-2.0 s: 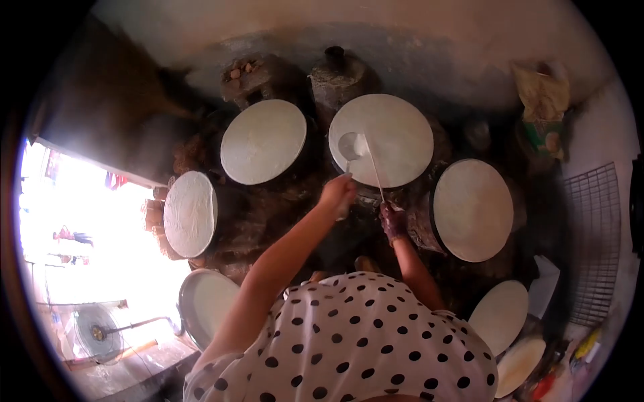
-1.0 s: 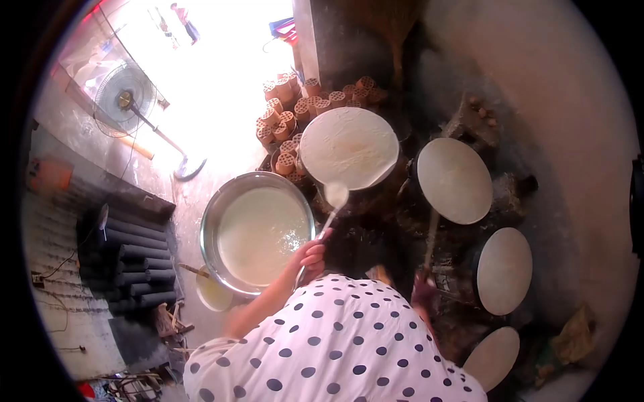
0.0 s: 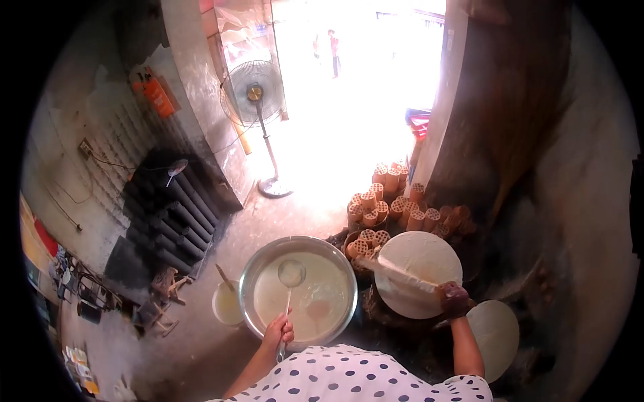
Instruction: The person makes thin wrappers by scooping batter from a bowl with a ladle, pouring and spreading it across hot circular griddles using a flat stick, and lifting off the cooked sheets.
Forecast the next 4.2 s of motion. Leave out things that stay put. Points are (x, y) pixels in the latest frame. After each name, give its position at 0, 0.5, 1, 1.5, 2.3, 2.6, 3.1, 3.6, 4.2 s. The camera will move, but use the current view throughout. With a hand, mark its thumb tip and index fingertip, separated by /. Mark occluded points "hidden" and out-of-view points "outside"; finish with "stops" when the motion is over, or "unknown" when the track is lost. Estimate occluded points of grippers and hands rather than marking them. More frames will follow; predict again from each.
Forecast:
metal ladle: (290, 294) (296, 300) (329, 292) (335, 289) (338, 287) (366, 317) hidden hidden hidden
flat wooden spreading stick: (408, 279) (417, 260) (477, 271) (474, 267) (481, 281) (477, 350) hidden hidden hidden
thin round cooked wrapper: (419, 273) (419, 273) (419, 273) (423, 269) (429, 273) (433, 325) hidden hidden hidden
left hand: (284, 317)/(290, 309) (290, 321)/(296, 316) (322, 309)/(327, 305) (329, 307)/(333, 302) (332, 305)/(336, 301) (353, 335)/(358, 329) unknown
right hand: (443, 291)/(441, 289) (459, 274)/(458, 271) (467, 297)/(466, 301) (460, 280)/(461, 290) (464, 291)/(462, 298) (450, 356)/(449, 362) unknown

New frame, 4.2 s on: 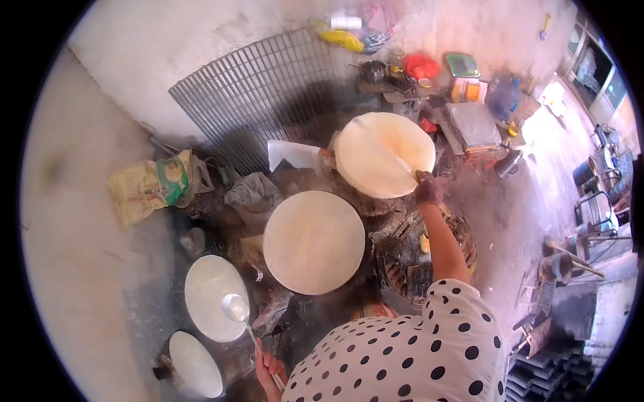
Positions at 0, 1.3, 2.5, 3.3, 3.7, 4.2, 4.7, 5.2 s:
metal ladle: (248, 326) outside outside outside outside outside outside outside
flat wooden spreading stick: (392, 158) outside outside outside outside outside outside outside
left hand: (257, 353)/(259, 340) outside outside outside outside outside outside outside
right hand: (421, 181)/(418, 173) outside outside outside outside outside outside outside

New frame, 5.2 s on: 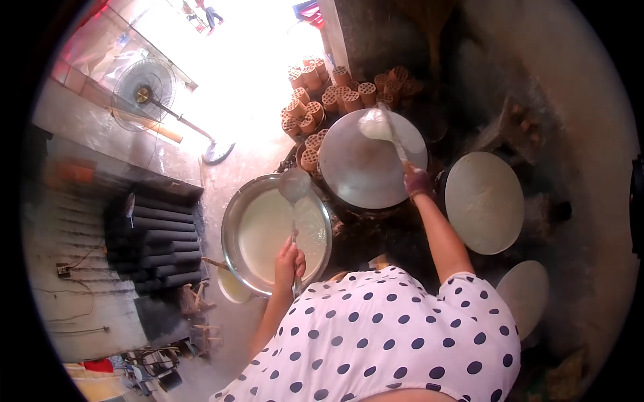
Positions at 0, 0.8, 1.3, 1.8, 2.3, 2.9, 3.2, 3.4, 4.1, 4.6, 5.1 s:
metal ladle: (294, 211) (292, 218) (293, 231) (290, 241) (300, 249) (301, 261) (293, 270) (285, 277) (269, 292) (289, 270) (315, 251)
flat wooden spreading stick: (397, 146) (397, 146) (380, 153) (368, 168) (387, 154) (385, 187) (380, 206) (358, 215) (379, 224) (405, 205) (421, 186)
left hand: (294, 245)/(298, 233) (293, 252)/(297, 239) (295, 259)/(298, 248) (294, 268)/(297, 257) (304, 273)/(308, 263) (307, 283)/(310, 274) (296, 290)/(300, 282) (288, 298)/(292, 289) (269, 312)/(274, 303) (289, 292)/(294, 283) (314, 276)/(319, 264)
right hand: (405, 170)/(409, 165) (405, 166)/(409, 158) (395, 169)/(395, 157) (399, 180)/(393, 167) (405, 168)/(399, 155) (425, 189)/(417, 179) (390, 225)/(386, 227) (364, 237)/(360, 238) (373, 241)/(370, 247) (410, 225)/(409, 233) (425, 205)/(423, 212)

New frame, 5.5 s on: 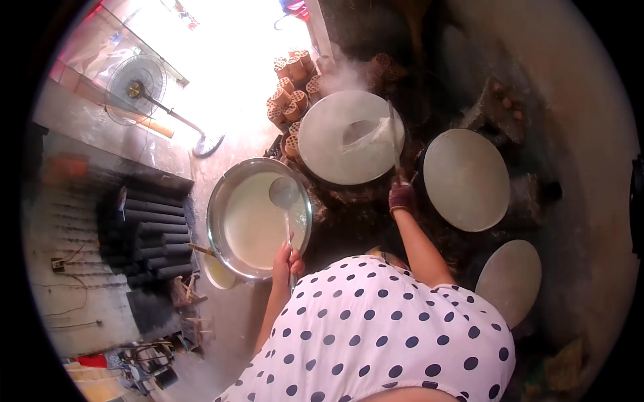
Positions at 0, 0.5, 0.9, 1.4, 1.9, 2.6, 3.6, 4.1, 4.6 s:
metal ladle: (287, 215) (295, 212) (306, 197) (327, 161) (305, 188) (291, 281) hidden hidden hidden
flat wooden spreading stick: (394, 149) (384, 147) (386, 140) (360, 164) (365, 170) (329, 271) (191, 394) outside outside
left hand: (288, 242)/(294, 231) (294, 242)/(300, 231) (303, 220)/(308, 212) (330, 171)/(334, 173) (303, 210)/(310, 200) (306, 291)/(308, 290) (150, 400)/(150, 396) outside outside
right hand: (392, 167)/(395, 162) (394, 166)/(395, 157) (395, 157)/(395, 151) (375, 191)/(375, 187) (388, 189)/(385, 179) (356, 297)/(353, 285) (188, 387)/(186, 386) outside outside

